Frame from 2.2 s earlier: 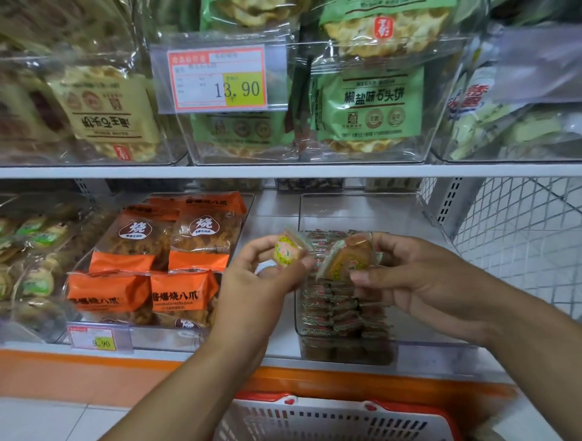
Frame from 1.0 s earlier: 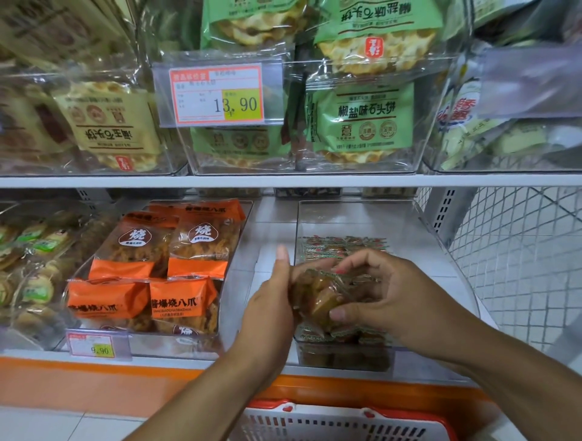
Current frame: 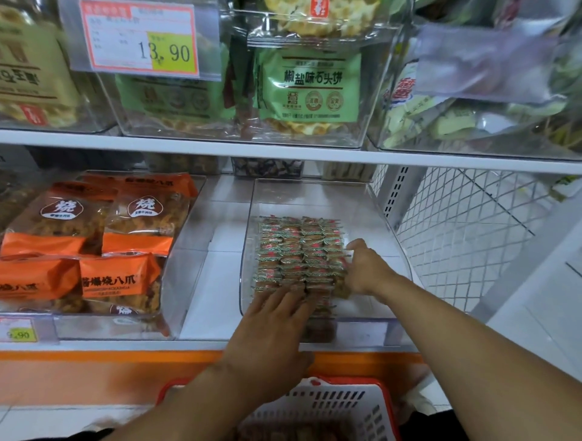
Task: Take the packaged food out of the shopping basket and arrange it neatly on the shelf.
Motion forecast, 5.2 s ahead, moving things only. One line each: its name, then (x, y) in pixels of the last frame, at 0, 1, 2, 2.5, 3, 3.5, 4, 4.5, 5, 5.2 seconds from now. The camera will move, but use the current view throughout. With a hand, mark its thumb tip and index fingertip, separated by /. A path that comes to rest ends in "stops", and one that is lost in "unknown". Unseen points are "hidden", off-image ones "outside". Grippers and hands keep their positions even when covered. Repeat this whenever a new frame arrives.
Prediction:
bunch of small wrapped cakes: hidden hidden outside outside outside (266, 365) (278, 295) (267, 277) (267, 287) (271, 278)
left hand: (321, 347)/(322, 285) (308, 396)/(301, 385) outside/(238, 429) outside outside (245, 373)/(281, 326) (258, 303)/(262, 264) (242, 275)/(243, 248) (255, 286)/(261, 256) (259, 292)/(257, 256)
right hand: (349, 282)/(348, 250) (331, 267)/(311, 267) (249, 436)/(262, 409) outside outside/(251, 428) (285, 354)/(276, 321) (310, 315)/(286, 281) (294, 289)/(278, 294) (292, 318)/(280, 287) (316, 289)/(303, 267)

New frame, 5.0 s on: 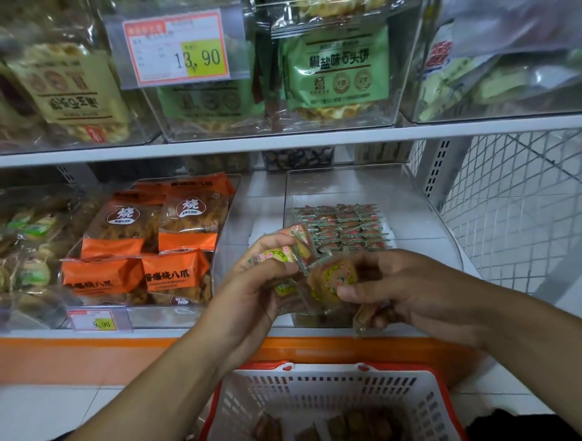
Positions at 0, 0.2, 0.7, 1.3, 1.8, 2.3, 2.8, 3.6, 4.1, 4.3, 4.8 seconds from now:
bunch of small wrapped cakes: (309, 273) (312, 265) (325, 280) (341, 305) (344, 283) (328, 275) (331, 274) (319, 275) (320, 272) (320, 278) (323, 277)
left hand: (297, 273)/(301, 244) (302, 279)/(297, 244) (318, 272)/(328, 265) (356, 308)/(351, 309) (342, 283)/(350, 295) (320, 270)/(338, 273) (330, 272)/(335, 280) (336, 261)/(337, 257) (338, 261)/(336, 256) (340, 264)/(339, 261) (352, 269)/(341, 248)
right hand: (336, 301)/(322, 273) (358, 272)/(343, 253) (340, 277)/(324, 225) (361, 320)/(346, 294) (368, 260)/(360, 227) (361, 279)/(343, 280) (350, 277)/(352, 224) (362, 242)/(357, 210) (394, 288)/(393, 242) (399, 291)/(395, 230) (346, 225)/(335, 215)

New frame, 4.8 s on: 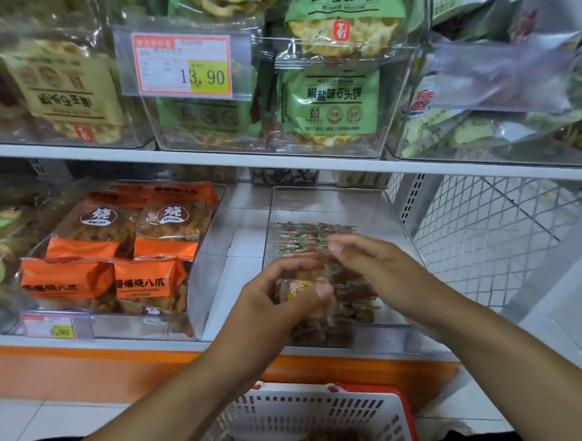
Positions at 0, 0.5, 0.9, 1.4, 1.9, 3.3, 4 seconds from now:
bunch of small wrapped cakes: (303, 296) (296, 280) (300, 281) (311, 267) (305, 276) (293, 299) (297, 303)
left hand: (332, 289)/(322, 268) (287, 261)/(303, 268) (273, 264)/(308, 260) (299, 266)/(297, 248) (292, 262)/(295, 250) (315, 298)/(316, 283) (321, 304)/(319, 289)
right hand: (328, 246)/(318, 235) (317, 282)/(314, 252) (317, 286)/(317, 247) (336, 277)/(328, 250) (321, 277)/(303, 279) (388, 316)/(375, 310) (382, 307)/(378, 322)

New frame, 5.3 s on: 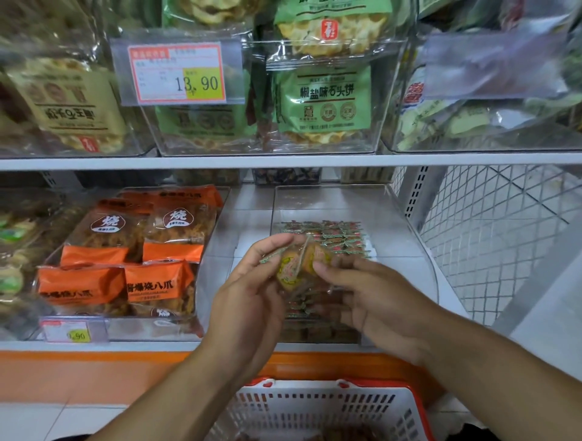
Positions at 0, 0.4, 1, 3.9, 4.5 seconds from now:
bunch of small wrapped cakes: (302, 266) (324, 245) (363, 233) hidden hidden
left hand: (283, 259)/(298, 239) (306, 265)/(308, 232) (359, 304)/(342, 272) outside outside
right hand: (313, 271)/(312, 270) (314, 251)/(318, 240) (371, 225)/(372, 217) outside outside

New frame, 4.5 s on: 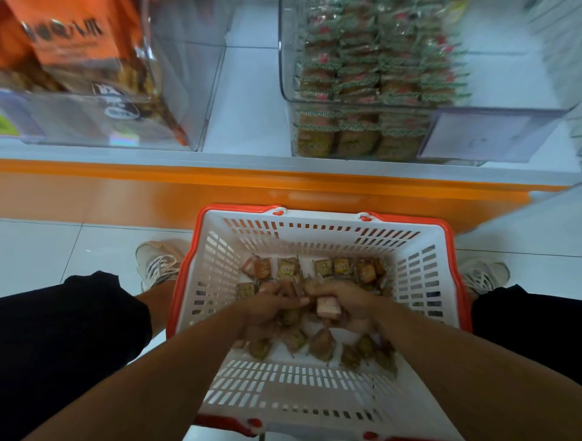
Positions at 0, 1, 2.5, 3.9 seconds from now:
bunch of small wrapped cakes: (311, 307) (386, 130) outside outside
left hand: (307, 304)/(303, 301) (338, 90)/(364, 132) outside outside

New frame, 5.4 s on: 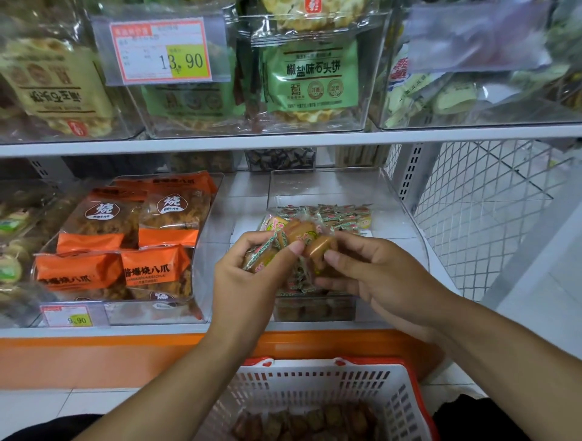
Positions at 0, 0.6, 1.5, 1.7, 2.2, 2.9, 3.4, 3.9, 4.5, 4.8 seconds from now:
bunch of small wrapped cakes: (293, 247) (304, 245) (305, 268) (312, 267) (311, 276) (316, 256) (308, 252) (306, 256) (374, 226) (373, 231)
left hand: (300, 248)/(288, 243) (286, 231)/(297, 231) (324, 242)/(323, 243) (329, 245)/(328, 248) (316, 234)/(323, 256) (293, 256)/(324, 240) (293, 244)/(308, 228) (299, 245)/(296, 258) (331, 320)/(329, 264) (328, 324)/(329, 270)
right hand: (325, 257)/(310, 241) (328, 250)/(312, 231) (365, 220)/(371, 199) (370, 232)/(369, 215) (363, 235)/(367, 205) (322, 257)/(325, 242) (317, 262)/(318, 252) (306, 246)/(281, 261) (374, 237)/(381, 224) (373, 258)/(372, 221)

